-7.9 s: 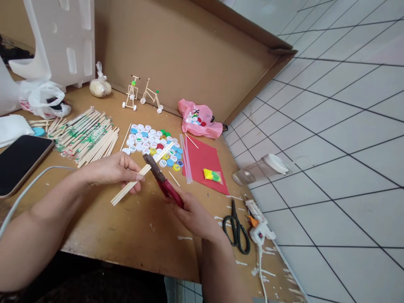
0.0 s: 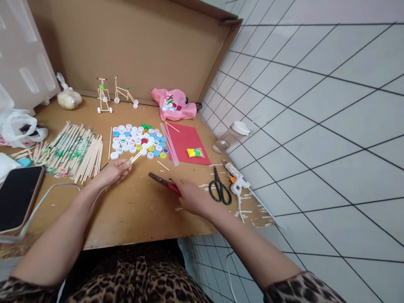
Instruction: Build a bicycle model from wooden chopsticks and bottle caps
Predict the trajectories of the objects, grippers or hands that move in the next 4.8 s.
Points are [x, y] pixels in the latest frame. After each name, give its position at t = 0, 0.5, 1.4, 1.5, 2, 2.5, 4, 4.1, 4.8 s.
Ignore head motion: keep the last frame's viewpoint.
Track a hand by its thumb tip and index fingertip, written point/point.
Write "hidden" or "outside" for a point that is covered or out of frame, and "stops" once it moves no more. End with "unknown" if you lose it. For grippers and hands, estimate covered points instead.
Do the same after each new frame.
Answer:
bundle of wooden chopsticks: [131, 161] [142, 163] [145, 164] [146, 164] [147, 166] [145, 169] [134, 166] stops
red-handled pliers: [167, 183] [170, 178] [182, 187] stops
left hand: [137, 160]/[126, 168] [144, 167]/[134, 175] [146, 169]/[135, 177] [146, 169]/[135, 177] [148, 171]/[136, 180] [148, 172]/[137, 182] [143, 160]/[140, 163] [144, 160]/[141, 163] [142, 166]/[137, 169]
right hand: [181, 196]/[170, 189] [167, 182]/[167, 178] [144, 150]/[147, 166] [145, 151]/[147, 167] [146, 152]/[149, 168] [144, 154]/[147, 168] [133, 175]/[132, 176] [132, 174]/[132, 176] [132, 175]/[138, 179]

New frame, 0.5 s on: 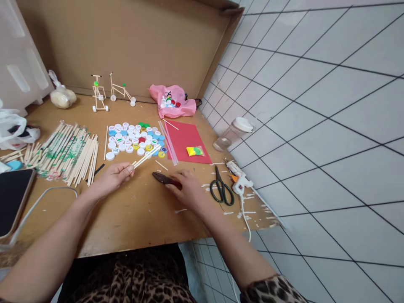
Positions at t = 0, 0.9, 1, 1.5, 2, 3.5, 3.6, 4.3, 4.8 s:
bundle of wooden chopsticks: [137, 164] [141, 165] [141, 165] [143, 167] [140, 171] [130, 167] stops
red-handled pliers: [168, 179] [181, 188] stops
left hand: [139, 168]/[129, 177] [141, 170]/[130, 179] [141, 170]/[130, 179] [143, 172]/[131, 182] [143, 174]/[132, 184] [138, 161]/[136, 164] [138, 161]/[137, 164] [137, 167]/[133, 170] [135, 167]/[131, 173]
right hand: [165, 183]/[165, 179] [140, 150]/[143, 167] [140, 151]/[142, 167] [142, 152]/[145, 169] [139, 154]/[143, 169] [129, 177]/[128, 178] [128, 176]/[128, 177] [128, 176]/[134, 180] [127, 177]/[128, 182]

